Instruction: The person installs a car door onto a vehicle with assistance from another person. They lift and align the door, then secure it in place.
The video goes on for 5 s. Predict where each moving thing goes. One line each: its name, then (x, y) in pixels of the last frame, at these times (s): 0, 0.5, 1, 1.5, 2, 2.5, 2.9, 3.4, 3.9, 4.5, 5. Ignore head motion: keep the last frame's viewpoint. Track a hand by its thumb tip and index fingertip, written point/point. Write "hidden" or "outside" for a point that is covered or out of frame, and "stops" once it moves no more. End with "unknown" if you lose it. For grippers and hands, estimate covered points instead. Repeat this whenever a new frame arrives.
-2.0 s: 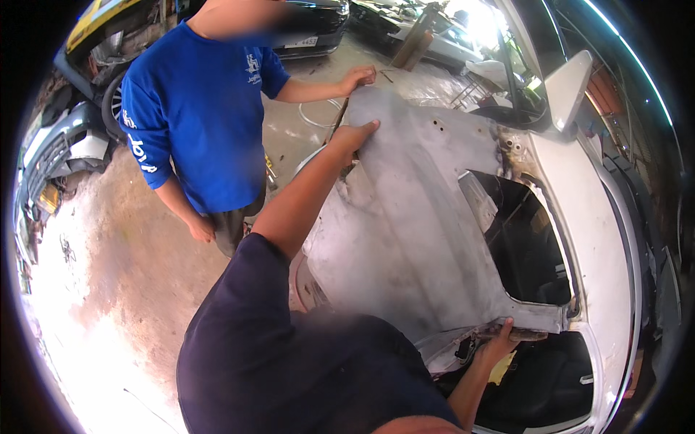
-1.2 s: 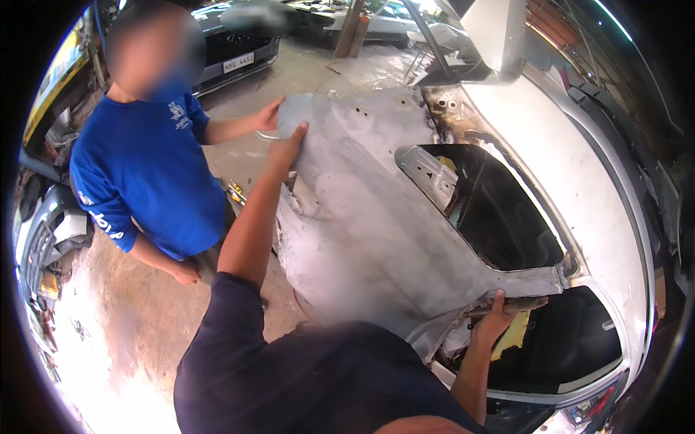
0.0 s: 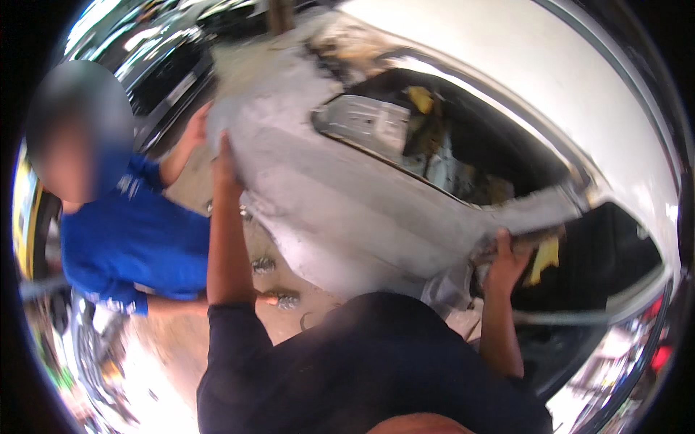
gray primed car quarter panel: (353, 201) (389, 218) (385, 227) (385, 221) (370, 217) (353, 217) (348, 218) (362, 222) (367, 217) (371, 218) (364, 201)
rusty locking pliers with yellow lever: (528, 241) (519, 231) (517, 228) (532, 269) (496, 292) (481, 199) (481, 177) (499, 174) (503, 172) (492, 162) (493, 154)
left hand: (222, 133)/(236, 141) (446, 208)/(452, 170) (450, 204)/(429, 186) (453, 204)/(431, 183) (441, 207)/(432, 182) (420, 183)/(423, 167) (407, 162)/(411, 137) (431, 168)/(443, 144) (433, 180)/(443, 153) (392, 208)/(417, 156) (422, 175)/(440, 144)
right hand: (502, 229)/(519, 224) (491, 218)/(512, 217) (491, 214)/(512, 221) (503, 263)/(511, 261) (470, 323)/(453, 273) (449, 222)/(450, 178) (449, 177)/(451, 156) (476, 168)/(468, 151) (480, 153)/(478, 149) (467, 137)/(466, 136) (469, 128)/(464, 131)

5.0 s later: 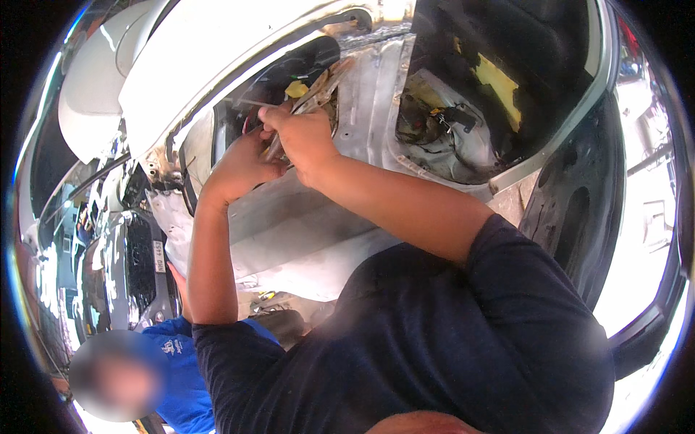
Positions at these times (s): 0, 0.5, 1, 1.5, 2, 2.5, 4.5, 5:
rusty locking pliers with yellow lever: (312, 98) (311, 99) (309, 88) (297, 90) (283, 113) (353, 164) (302, 157) (302, 123)
left hand: (283, 173)/(282, 136) (286, 162)/(271, 130) (257, 148)/(260, 138) (262, 155)/(253, 149) (225, 202)/(253, 206) (291, 265)/(306, 272) (264, 223)/(279, 251) (255, 173)/(270, 189)
right hand: (264, 113)/(269, 116) (308, 160)/(318, 145) (269, 111)/(264, 119) (274, 139)/(271, 116) (280, 215)/(248, 173) (341, 229)/(329, 198) (305, 207)/(256, 182) (273, 144)/(276, 135)

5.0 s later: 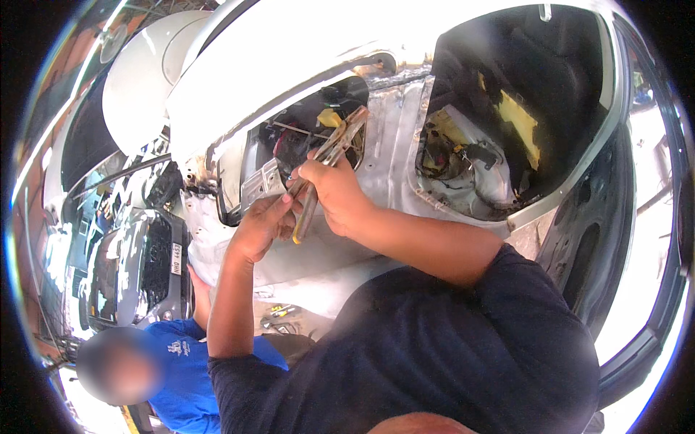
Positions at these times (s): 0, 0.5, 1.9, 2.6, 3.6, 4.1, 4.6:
rusty locking pliers with yellow lever: (331, 151) (339, 140) (290, 195) stops
silver-blue car door: (595, 228) (595, 228) (593, 264) (544, 233) (505, 202) (503, 186) (520, 189)
left hand: (285, 191)/(297, 208) (318, 217)/(302, 169) (321, 197)/(297, 183) (321, 191)/(293, 179) (321, 190)/(289, 176) unknown
right hand: (304, 168)/(307, 159) (307, 156)/(307, 150) (507, 385)/(512, 388) (502, 247)/(511, 220) (459, 155)/(468, 140) (461, 141)/(472, 121) (476, 154)/(485, 143)

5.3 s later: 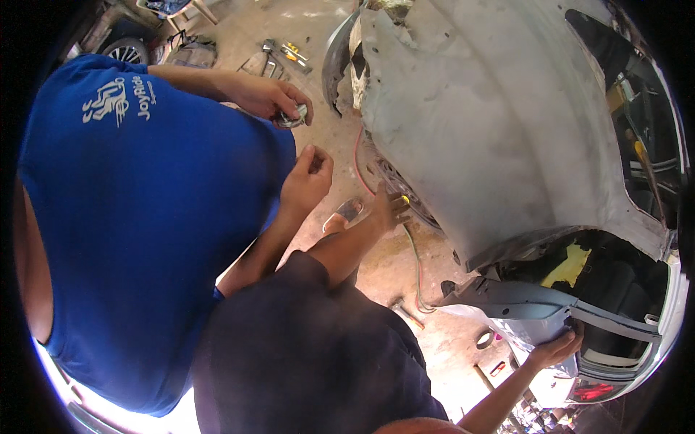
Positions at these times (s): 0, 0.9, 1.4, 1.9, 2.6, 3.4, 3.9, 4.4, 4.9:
gray primed car quarter panel: (510, 125) (491, 160) (456, 148) (453, 147) (449, 160) (514, 178) (515, 174) (501, 149) (480, 99)
silver-blue car door: (538, 325) (564, 290) (554, 290) (558, 292) (560, 284) (565, 302) (572, 301) (565, 292) (560, 300)
left hand: (387, 177)/(402, 192) (382, 148)/(399, 147) (384, 143)/(398, 142) (388, 142)/(402, 140) (394, 143)/(405, 139) (396, 152)/(412, 149) (402, 156)/(417, 151) (407, 152)/(421, 149) (403, 144)/(416, 144)
right hand: (575, 334)/(582, 321) (605, 269)/(606, 269) (603, 271)/(604, 271) (611, 264)/(611, 264) (613, 253)/(615, 255) (625, 262)/(622, 265) (627, 264)/(624, 268) (610, 269)/(610, 271) (603, 259)/(602, 262)

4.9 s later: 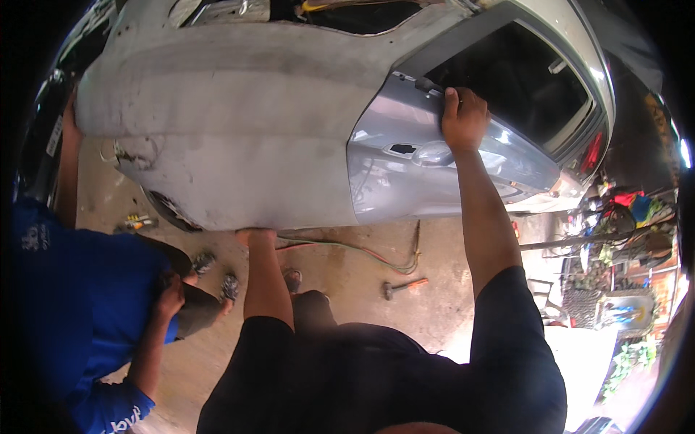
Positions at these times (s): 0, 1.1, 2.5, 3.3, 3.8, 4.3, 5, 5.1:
gray primed car quarter panel: (250, 114) (219, 105) (303, 106) (303, 106) (303, 106) (258, 96) (227, 99) (236, 98)
silver-blue car door: (462, 157) (442, 162) (519, 238) stops
left hand: (241, 206)/(250, 194) (232, 218)/(240, 206) (344, 68)/(327, 14) (340, 78)/(343, 28) (339, 77)/(342, 27) (155, 110)/(122, 91) (90, 110)/(98, 111) (91, 102)/(91, 98)
right hand: (449, 90)/(454, 92) (445, 91)/(453, 91) (395, 359)/(391, 357) (472, 64)/(451, 71) (394, 63)/(380, 79) (398, 141)/(406, 108) (336, 123)/(333, 84) (334, 114)/(326, 74)

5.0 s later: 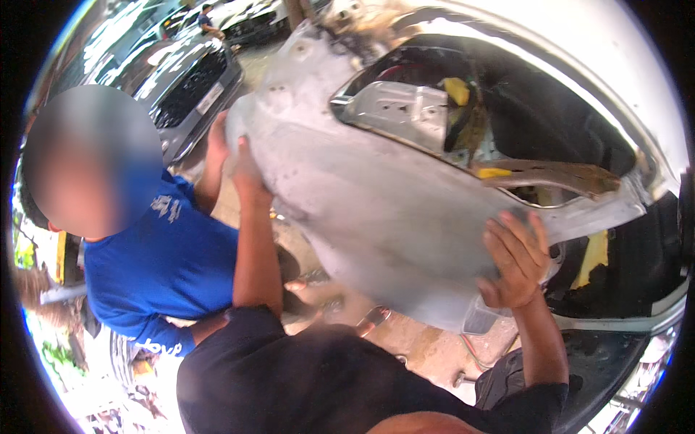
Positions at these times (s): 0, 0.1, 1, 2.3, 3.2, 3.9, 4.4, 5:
gray primed car quarter panel: (386, 201) (394, 209) (418, 239) (434, 230) (417, 214) (406, 200) (401, 193) (403, 189)
silver-blue car door: (586, 374) (586, 374) (586, 374) (586, 374) (586, 374) (526, 420) (551, 414) (572, 378)
left hand: (245, 141)/(255, 137) (246, 138)/(248, 126) (241, 136)/(242, 115) (260, 101)/(256, 74) unknown
right hand: (473, 273)/(485, 235) (471, 278)/(480, 234) (448, 278)/(445, 240) (480, 311)/(504, 298) (441, 310)/(474, 297) outside (462, 421)/(460, 415) (478, 349)/(498, 343)

